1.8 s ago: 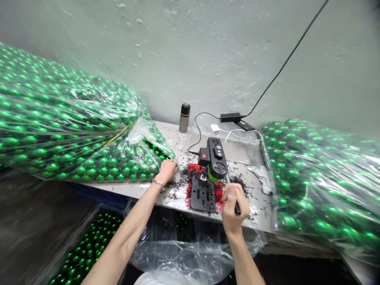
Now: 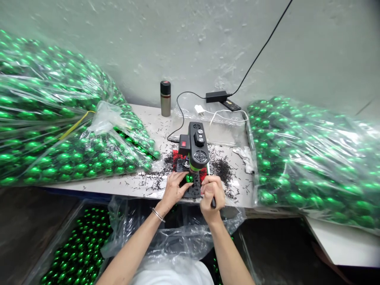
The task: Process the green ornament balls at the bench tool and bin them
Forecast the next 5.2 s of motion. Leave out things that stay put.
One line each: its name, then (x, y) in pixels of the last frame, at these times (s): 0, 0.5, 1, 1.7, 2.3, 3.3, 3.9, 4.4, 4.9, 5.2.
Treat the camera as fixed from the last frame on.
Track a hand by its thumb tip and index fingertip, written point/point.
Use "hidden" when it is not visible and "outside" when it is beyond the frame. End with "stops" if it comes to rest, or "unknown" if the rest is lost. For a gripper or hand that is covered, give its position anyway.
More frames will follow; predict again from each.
black drill press lever handle: (213, 200) (208, 201) (221, 192) (218, 195) (225, 187) (222, 192) (209, 202) (210, 202) (220, 194) (218, 196)
green ornament ball: (156, 155) (156, 155) (156, 155) (155, 155) (167, 173) (189, 181) (190, 177) (189, 178) (178, 214) hidden
left hand: (191, 182)/(189, 173) (191, 181)/(190, 174) (191, 182)/(190, 174) (161, 152)/(158, 157) (168, 170)/(169, 166) (189, 183)/(188, 175) (190, 181)/(189, 174) (192, 181)/(190, 174) (164, 169)/(164, 162) (159, 160)/(159, 158)
right hand: (209, 185)/(202, 194) (206, 191)/(199, 195) (214, 178)/(207, 189) (212, 179)/(205, 188) (217, 169)/(211, 186) (214, 173)/(209, 188) (206, 191)/(199, 195) (207, 189)/(201, 196) (212, 176)/(207, 189) (212, 178)/(206, 192)

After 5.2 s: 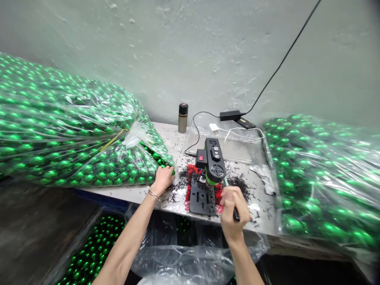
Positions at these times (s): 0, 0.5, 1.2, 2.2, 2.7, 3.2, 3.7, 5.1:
black drill press lever handle: (235, 213) (240, 208) (242, 205) (226, 220) (221, 220) (238, 211) (236, 211) (235, 213)
green ornament ball: (172, 171) (189, 187) (199, 190) (204, 194) (203, 195) (200, 215) hidden hidden
green ornament ball: hidden (171, 167) (171, 167) (171, 167) (171, 167) (171, 167) (172, 166) (202, 194)
left hand: (175, 174)/(175, 171) (189, 185)/(189, 182) (201, 191)/(197, 186) (204, 197)/(202, 189) (203, 197)/(202, 189) (201, 219)/(199, 205) (174, 169)/(174, 168) (204, 197)/(203, 188)
right hand: (228, 194)/(223, 207) (231, 189)/(226, 204) (232, 184)/(227, 199) (222, 207)/(216, 212) (220, 208)/(214, 213) (230, 190)/(225, 205) (229, 193)/(224, 207) (228, 194)/(223, 207)

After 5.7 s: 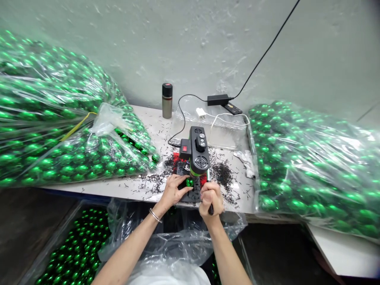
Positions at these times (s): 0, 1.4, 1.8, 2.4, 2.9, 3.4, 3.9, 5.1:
black drill press lever handle: (211, 207) (221, 201) (220, 202) (220, 202) (220, 202) (222, 201) (223, 198) (221, 202)
green ornament ball: (156, 158) (153, 156) (150, 162) (171, 183) (169, 184) (177, 185) (186, 180) (189, 182)
left hand: (191, 186)/(190, 177) (158, 156)/(157, 158) (161, 163)/(158, 154) (171, 174)/(176, 175) (175, 182)/(173, 173) (178, 181)/(177, 180) (187, 183)/(186, 174) (190, 185)/(189, 178)
right hand: (207, 193)/(201, 201) (214, 181)/(210, 197) (213, 183)/(208, 198) (214, 183)/(208, 197) (214, 183)/(208, 197) (215, 181)/(209, 196) (215, 177)/(211, 194) (214, 183)/(207, 197)

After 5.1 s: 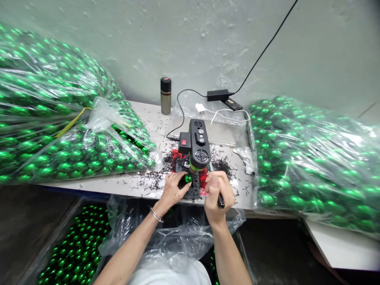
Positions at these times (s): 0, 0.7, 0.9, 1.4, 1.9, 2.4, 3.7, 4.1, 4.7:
black drill press lever handle: (220, 199) (209, 204) (208, 205) (204, 204) (219, 200) (216, 200) stops
green ornament ball: (188, 179) (189, 179) (188, 179) (188, 178) (184, 210) hidden hidden hidden hidden
green ornament ball: hidden hidden hidden hidden hidden hidden (165, 167) (182, 174) (188, 178)
left hand: (189, 182)/(188, 174) (189, 182)/(189, 175) (189, 182)/(189, 175) (190, 182)/(190, 175) (185, 216)/(186, 200) (142, 146)/(143, 145) (165, 164)/(166, 162) (186, 176)/(184, 171) (190, 181)/(189, 173)
right hand: (213, 180)/(206, 194) (206, 191)/(200, 197) (207, 193)/(199, 197) (204, 193)/(198, 198) (213, 179)/(207, 194) (210, 183)/(204, 192) (210, 183)/(204, 196) stops

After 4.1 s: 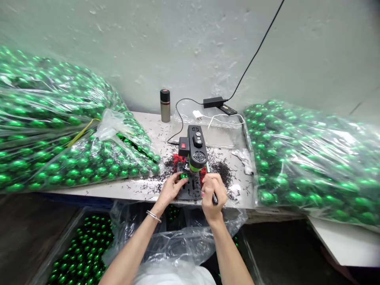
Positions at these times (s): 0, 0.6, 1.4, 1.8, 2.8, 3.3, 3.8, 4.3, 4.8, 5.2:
green ornament ball: (183, 177) (190, 181) (190, 181) (190, 181) hidden hidden hidden hidden hidden hidden
green ornament ball: (157, 158) (157, 158) (157, 158) (157, 158) (157, 158) (159, 159) (172, 173) (187, 180) (179, 178) (185, 178)
left hand: (187, 178)/(185, 174) (191, 183)/(190, 176) (192, 185)/(190, 177) (191, 184)/(190, 177) (155, 170)/(158, 165) (160, 162)/(161, 160) (173, 172)/(173, 171) (189, 184)/(187, 175) (182, 178)/(180, 172) (187, 180)/(185, 174)
right hand: (209, 181)/(204, 194) (209, 182)/(203, 194) (208, 192)/(200, 197) (211, 183)/(205, 193) (211, 179)/(206, 190) (211, 180)/(204, 190) stops

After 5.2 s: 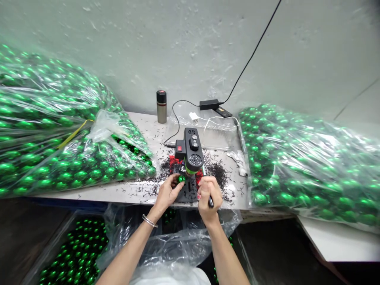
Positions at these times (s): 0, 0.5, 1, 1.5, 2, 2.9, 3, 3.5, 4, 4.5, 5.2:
black drill press lever handle: (210, 200) (210, 201) (205, 204) (200, 205) (214, 197) (212, 199) (211, 199) (211, 200) (210, 201) (204, 205) (216, 196)
green ornament ball: (181, 180) (185, 183) (185, 183) (186, 183) (180, 199) hidden hidden hidden hidden hidden hidden
green ornament ball: hidden hidden hidden hidden hidden (162, 169) (170, 173) (184, 183) (186, 183) (186, 184) (183, 194)
left hand: (183, 182)/(181, 176) (186, 186)/(186, 178) (187, 186)/(186, 179) (187, 186)/(187, 179) (179, 197)/(177, 184) (162, 168)/(163, 167) (171, 173)/(170, 171) (186, 186)/(184, 178) (188, 186)/(186, 179) (187, 187)/(186, 179) (184, 198)/(179, 181)
right hand: (205, 185)/(200, 197) (205, 186)/(200, 198) (202, 193)/(196, 198) (200, 194)/(194, 199) (207, 179)/(203, 192) (206, 183)/(200, 196) (206, 183)/(200, 196) (205, 184)/(200, 196) (205, 185)/(199, 196) (203, 194)/(197, 200) (208, 180)/(203, 193)

